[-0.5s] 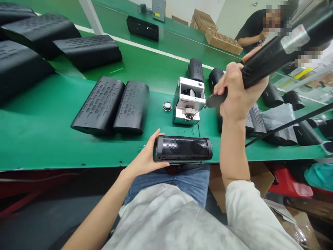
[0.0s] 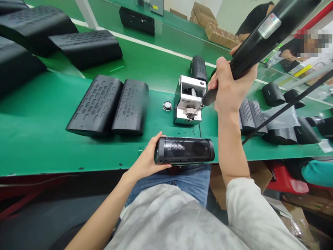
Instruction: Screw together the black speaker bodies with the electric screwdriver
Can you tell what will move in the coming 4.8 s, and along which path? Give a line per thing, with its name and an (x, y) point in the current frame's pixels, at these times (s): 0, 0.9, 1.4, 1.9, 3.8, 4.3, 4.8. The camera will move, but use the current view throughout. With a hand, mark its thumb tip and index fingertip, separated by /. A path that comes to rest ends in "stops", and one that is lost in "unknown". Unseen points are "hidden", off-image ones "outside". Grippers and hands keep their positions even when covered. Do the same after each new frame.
black electric screwdriver: (255, 49) (292, 101) (272, 109) (276, 113) (179, 166) (189, 161) (278, 95)
black speaker body with grille: (185, 151) (183, 150) (183, 151) (184, 151) (179, 156) (178, 155) (186, 152)
left hand: (171, 165)/(162, 131) (171, 164)/(161, 132) (171, 164)/(163, 134) (171, 164)/(162, 133) (176, 163)/(168, 136) (176, 164)/(170, 135) (173, 163)/(166, 135)
right hand: (219, 50)/(230, 56) (273, 90)/(290, 81) (237, 110)/(247, 111) (237, 113)/(246, 113) (136, 166)/(152, 159) (144, 163)/(155, 154) (279, 58)/(295, 69)

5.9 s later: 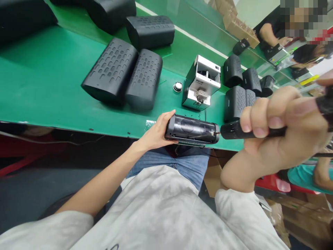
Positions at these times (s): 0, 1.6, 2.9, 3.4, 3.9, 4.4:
black electric screwdriver: hidden outside hidden (287, 123) (287, 122) (324, 51)

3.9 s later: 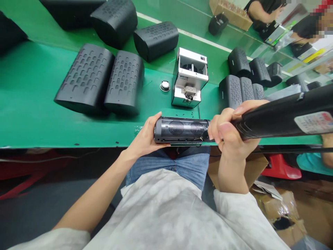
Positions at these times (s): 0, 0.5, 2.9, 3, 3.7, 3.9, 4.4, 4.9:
black electric screwdriver: (276, 118) (318, 15) (332, 6) outside (305, 8) (316, 41) outside (296, 109)
left hand: (171, 145)/(161, 113) (169, 144)/(160, 113) (167, 143)/(159, 113) (167, 143)/(159, 113) (168, 144)/(161, 114) (169, 144)/(161, 114) (168, 144)/(159, 114) (165, 140)/(157, 114)
right hand: (214, 123)/(232, 121) outside outside outside (250, 16)/(270, 10) unknown

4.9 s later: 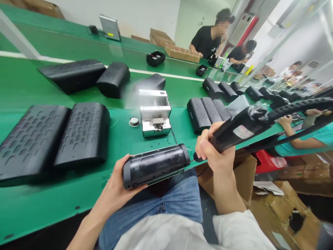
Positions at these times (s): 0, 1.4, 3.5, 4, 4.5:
black electric screwdriver: (232, 132) (220, 151) (217, 148) (240, 154) (219, 78)
black speaker body with grille: (157, 166) hidden (197, 89) stops
black speaker body with grille: (149, 84) hidden (170, 131) (165, 152) (161, 165)
right hand: (197, 140)/(208, 137) (231, 143)/(219, 144) (223, 138)/(215, 140) (245, 149)/(237, 145) (202, 71)/(213, 59)

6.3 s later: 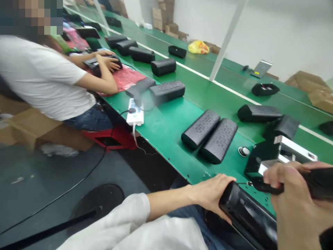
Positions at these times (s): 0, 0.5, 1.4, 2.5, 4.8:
black electric screwdriver: (304, 182) (301, 179) hidden outside outside
black speaker body with grille: (250, 215) (246, 210) outside outside (264, 215)
left hand: (233, 235)/(239, 182) (231, 231)/(238, 181) outside/(331, 233) outside/(326, 238) (235, 222)/(241, 180)
right hand: (278, 164)/(307, 171) (275, 163)/(293, 173) unknown

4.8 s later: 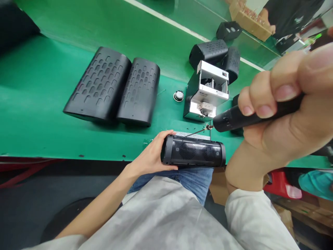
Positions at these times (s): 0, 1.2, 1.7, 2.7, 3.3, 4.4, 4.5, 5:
black electric screwdriver: (291, 103) (261, 119) hidden hidden outside outside (313, 114) (295, 125)
black speaker body with grille: (194, 152) (190, 153) (185, 155) (193, 152) (195, 153) (193, 150) (192, 151) (188, 150)
left hand: (179, 169)/(175, 133) (180, 168)/(177, 134) (180, 169)/(177, 134) (179, 167)/(175, 131) (177, 163)/(172, 129) (175, 163)/(170, 130) (174, 162)/(169, 131) (170, 155)/(167, 130)
right hand: (285, 48)/(310, 26) (216, 88)/(244, 71) (161, 105)/(185, 80) (159, 117)/(195, 71) (304, 14)/(287, 41) (276, 105)/(301, 97) (255, 114)/(279, 107) (258, 122)/(257, 125)

